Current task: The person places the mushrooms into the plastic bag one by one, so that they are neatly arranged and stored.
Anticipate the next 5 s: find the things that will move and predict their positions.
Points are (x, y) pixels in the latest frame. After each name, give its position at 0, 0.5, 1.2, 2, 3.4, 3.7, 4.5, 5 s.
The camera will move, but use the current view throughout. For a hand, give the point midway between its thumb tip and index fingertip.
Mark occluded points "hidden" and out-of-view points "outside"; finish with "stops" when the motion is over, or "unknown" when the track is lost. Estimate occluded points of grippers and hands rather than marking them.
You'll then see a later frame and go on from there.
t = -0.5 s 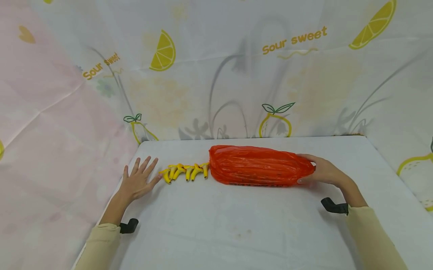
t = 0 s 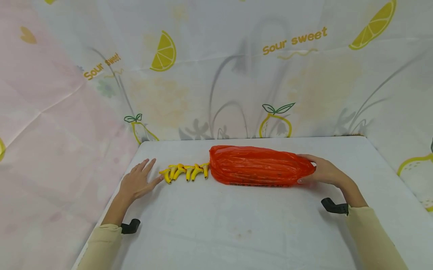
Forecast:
small yellow toy mushroom: (166, 175) (166, 175) (167, 175) (165, 171) (219, 160) (230, 161) (258, 161) (272, 162)
left hand: (154, 169) (155, 172) (159, 173) (157, 170) (212, 159) (224, 159) (253, 158) (267, 160)

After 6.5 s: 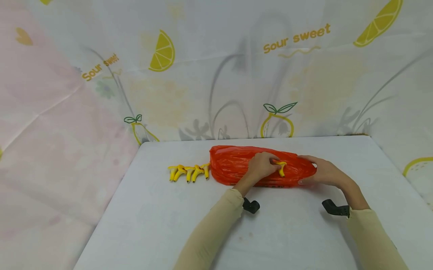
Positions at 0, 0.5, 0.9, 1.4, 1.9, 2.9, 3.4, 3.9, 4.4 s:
left hand: (277, 164) (270, 164) (257, 164) (244, 165) (226, 165) (176, 167) (165, 169) stops

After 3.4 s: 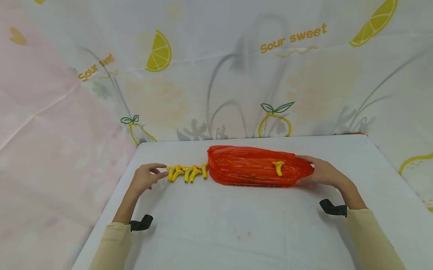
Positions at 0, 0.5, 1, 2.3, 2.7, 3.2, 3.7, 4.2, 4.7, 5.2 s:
small yellow toy mushroom: (171, 172) (171, 172) (171, 172) (191, 163) (205, 161) (222, 160) (238, 159) (249, 159) (262, 162) (267, 166)
left hand: (163, 170) (164, 170) (165, 169) (184, 161) (197, 159) (216, 157) (232, 156) (244, 156) (257, 159) (264, 162)

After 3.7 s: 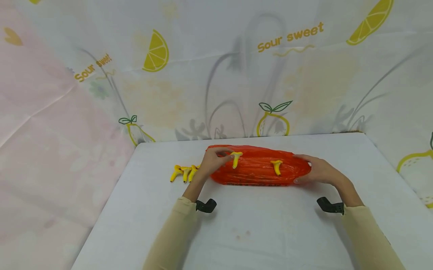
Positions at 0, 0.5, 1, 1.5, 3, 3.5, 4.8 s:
small yellow toy mushroom: (236, 158) (248, 158) (260, 162) (266, 165) stops
left hand: (231, 155) (243, 156) (255, 158) (263, 162) (226, 160) (212, 159) (179, 171)

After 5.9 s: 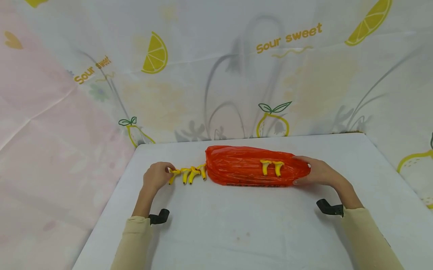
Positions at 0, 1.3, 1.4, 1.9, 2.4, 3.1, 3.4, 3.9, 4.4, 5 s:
small yellow toy mushroom: (175, 175) (184, 163) (187, 161) (204, 157) (220, 156) (240, 159) (247, 161) (253, 163) stops
left hand: (169, 173) (178, 162) (181, 160) (197, 155) (213, 155) (235, 157) (242, 159) (248, 160) stops

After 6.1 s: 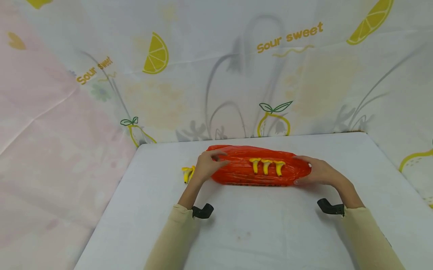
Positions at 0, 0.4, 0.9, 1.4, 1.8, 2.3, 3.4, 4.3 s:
small yellow toy mushroom: (186, 173) (186, 173) (186, 173) (186, 173) (186, 173) (186, 174) (190, 166) (217, 159)
left hand: (224, 159) (212, 160) (196, 162) (187, 168) (184, 171) (182, 171) (184, 165) (213, 155)

